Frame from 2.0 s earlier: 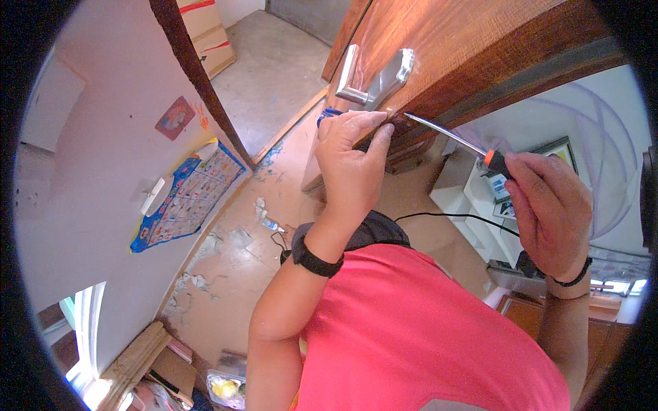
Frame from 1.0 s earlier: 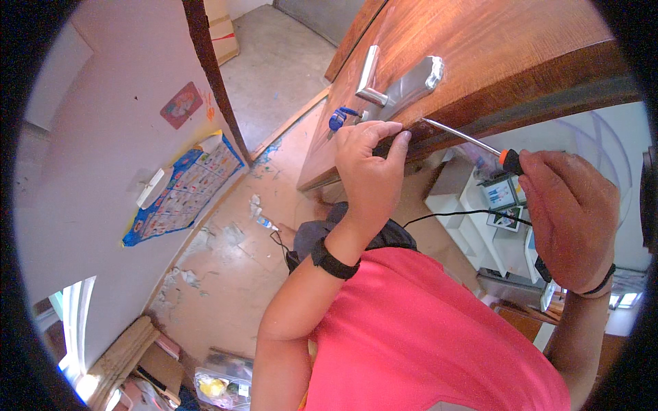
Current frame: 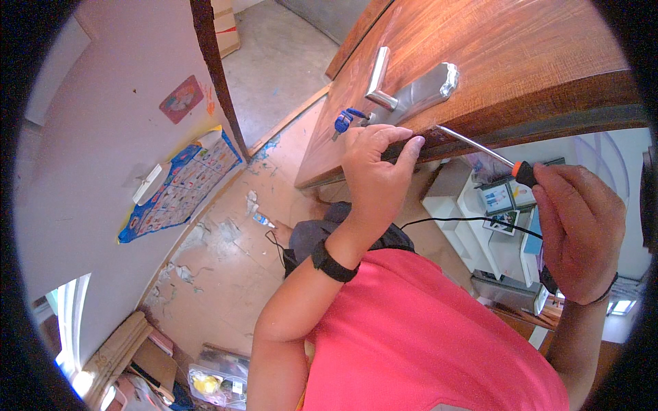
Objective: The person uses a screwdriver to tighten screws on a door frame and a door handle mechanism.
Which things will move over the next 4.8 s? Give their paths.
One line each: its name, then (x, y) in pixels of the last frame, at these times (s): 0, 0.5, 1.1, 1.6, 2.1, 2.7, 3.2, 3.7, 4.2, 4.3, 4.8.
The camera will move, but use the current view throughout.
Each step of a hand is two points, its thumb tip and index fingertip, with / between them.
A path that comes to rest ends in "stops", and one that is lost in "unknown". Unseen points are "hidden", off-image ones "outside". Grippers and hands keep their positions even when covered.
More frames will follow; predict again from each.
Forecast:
screwdriver with black and orange handle: (511, 165) (509, 169) (516, 166) (504, 170) (528, 198) (526, 208) (517, 209) (515, 211) (511, 217) stops
left hand: (412, 141)/(408, 136) (416, 141)/(409, 137) (416, 142)/(410, 138) (416, 141)/(409, 138) (431, 141)/(429, 128) (418, 135)/(423, 128) (416, 140)/(420, 125) (414, 135)/(419, 131) (401, 140)/(406, 133) (392, 146)/(396, 140) (412, 138)/(418, 128)
right hand: (541, 195)/(543, 174) (538, 196)/(542, 175) (544, 193)/(548, 172) (535, 201)/(533, 182) (556, 222)/(561, 208) (554, 230)/(557, 216) (544, 228)/(546, 214) (542, 230)/(545, 216) (537, 234)/(540, 221) (535, 232)/(538, 221) (533, 230)/(534, 218)

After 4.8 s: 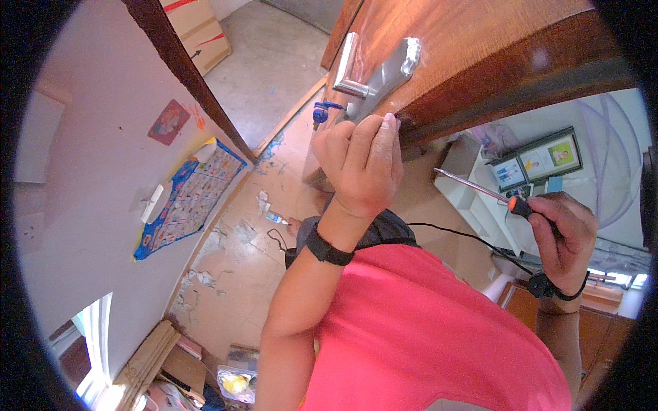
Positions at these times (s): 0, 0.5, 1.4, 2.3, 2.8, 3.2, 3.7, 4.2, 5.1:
screwdriver with black and orange handle: (506, 200) (506, 201) (443, 167) (396, 161) (402, 151) (409, 162) (414, 139) (444, 166) (441, 166)
wooden door with silver lever handle: (434, 58) (419, 52) (410, 47) (381, 34) (379, 31) (391, 34) (388, 34) (394, 34) (398, 38)
left hand: (392, 127)/(394, 116) (373, 120)/(374, 109) (359, 118)/(359, 118) (332, 109)/(331, 109) (328, 107)/(326, 109) (333, 109)/(331, 112) (330, 114)/(326, 116) (329, 114)/(327, 93) (331, 126)/(337, 109)
right hand: (536, 216)/(537, 203) (534, 219)/(535, 204) (463, 205)/(460, 166) (417, 197)/(411, 163) (423, 195)/(417, 154) (428, 200)/(423, 161) (431, 187)/(433, 138) (459, 198)/(460, 166) (454, 198)/(457, 165)

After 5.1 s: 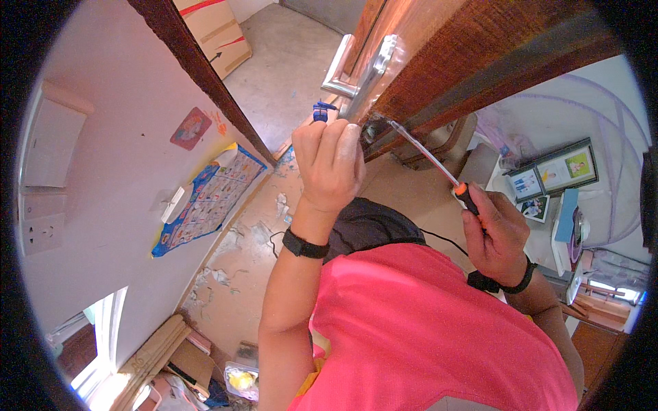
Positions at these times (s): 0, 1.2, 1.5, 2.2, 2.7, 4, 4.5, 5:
screwdriver with black and orange handle: (455, 184) (449, 163) (451, 160) (459, 167) (464, 170) (492, 173) (501, 168) (496, 171)
wooden door with silver lever handle: (416, 54) (423, 58) (427, 58) (436, 64) stops
left hand: (350, 140)/(356, 125) (362, 155)/(363, 141) (368, 144)/(364, 131) (385, 146)/(389, 133) (371, 148)/(370, 141) (317, 170)/(311, 171) (365, 144)/(355, 123) (397, 135)/(395, 122)
right hand: (466, 215)/(471, 184) (462, 195)/(465, 162) (465, 192)/(466, 160) (470, 199)/(474, 165) (477, 199)/(479, 170) (494, 206)/(504, 178) (501, 202)/(511, 172) (496, 203)/(507, 175)

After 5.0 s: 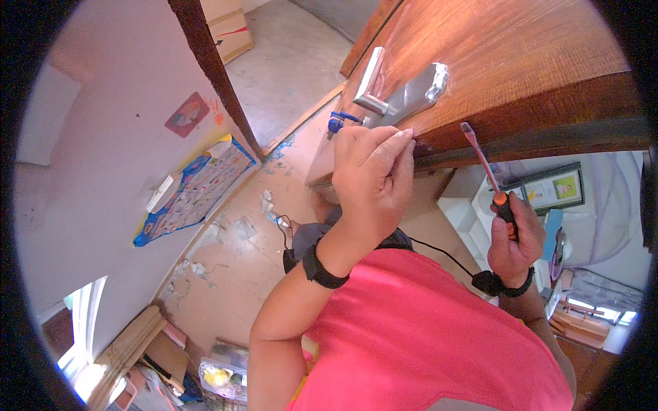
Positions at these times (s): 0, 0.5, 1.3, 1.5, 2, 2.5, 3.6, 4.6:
screwdriver with black and orange handle: (497, 190) (495, 189) (492, 192) (492, 190) (510, 216) (572, 239) (570, 239) (563, 229)
wooden door with silver lever handle: (455, 76) (455, 75) (456, 78) (456, 78) (457, 79) (495, 111) (518, 141) (482, 111)
left hand: (408, 146)/(409, 133) (386, 151)/(389, 142) (406, 156)/(412, 141) (406, 170)/(413, 155) (404, 159)/(397, 149) (462, 186)/(468, 176) (502, 210)/(512, 203) (431, 185)/(435, 173)
right hand: (494, 221)/(507, 195) (492, 219)/(506, 193) (488, 224)/(502, 197) (495, 217)/(505, 190) (501, 242)/(515, 216) (546, 243)/(559, 233) (548, 242)/(560, 234) (532, 240)/(550, 216)

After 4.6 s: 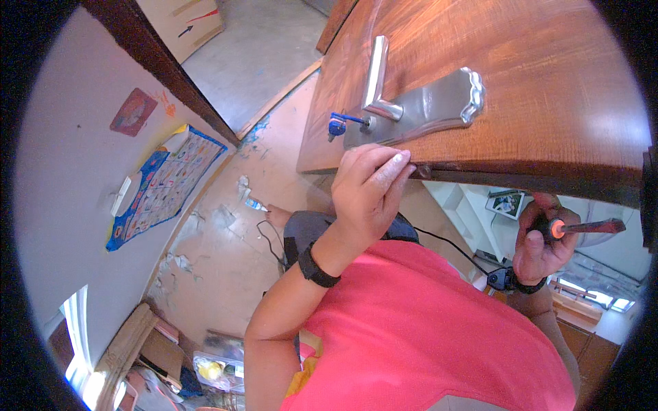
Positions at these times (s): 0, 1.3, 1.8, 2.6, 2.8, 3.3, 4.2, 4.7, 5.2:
screwdriver with black and orange handle: (565, 228) (513, 181) (494, 164) (473, 143) (469, 146) (469, 145) (444, 132) (433, 117) (429, 116)
wooden door with silver lever handle: (468, 80) (441, 50) (408, 36) (368, 28) (366, 30) (366, 26) (347, 13) (337, 7) (340, 6)
left hand: (406, 169)/(408, 155) (350, 145)/(346, 134) (317, 146)/(304, 137) (301, 135)/(297, 127) (295, 133)/(294, 129) (295, 137)/(292, 125) (289, 128)/(282, 122) (274, 129)/(273, 123) (278, 127)/(281, 129)
right hand: (528, 239)/(550, 209) (481, 213)/(499, 188) (469, 206)/(485, 173) (452, 197)/(468, 159) (451, 197)/(467, 160) (446, 193)/(465, 160) (425, 193)/(443, 146) (411, 177)/(432, 132) (412, 181)/(429, 128)

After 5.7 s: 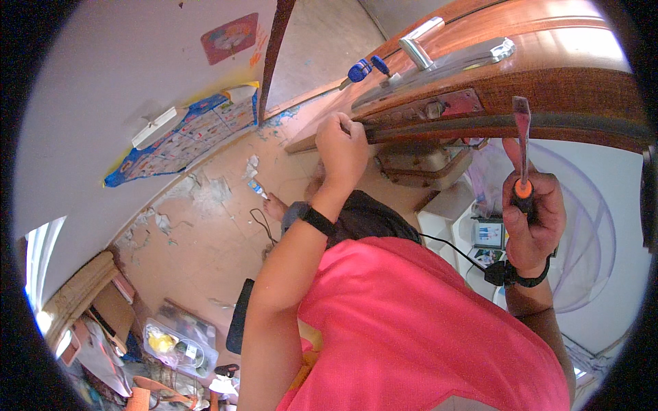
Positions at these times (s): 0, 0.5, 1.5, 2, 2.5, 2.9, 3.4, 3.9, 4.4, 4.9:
screwdriver with black and orange handle: (524, 180) (525, 178) (523, 168) (516, 165) (519, 167) (519, 172) (519, 176) (520, 172) (519, 172) (515, 170)
left hand: (352, 125)/(348, 132) (353, 127)/(348, 130) (348, 122)/(348, 122) (342, 117)/(341, 117) (344, 116)/(339, 110) (353, 120)/(353, 112) (369, 122)/(367, 118) (357, 125)/(358, 116) (357, 124)/(356, 119) (353, 121)/(350, 118)
right hand: (509, 213)/(520, 183) (503, 213)/(514, 183) (503, 196)/(516, 177) (505, 193)/(516, 170) (505, 200)/(516, 173) (503, 206)/(510, 176) (505, 205)/(517, 183) (506, 202)/(516, 177) (503, 206)/(512, 176) (497, 207)/(508, 177)

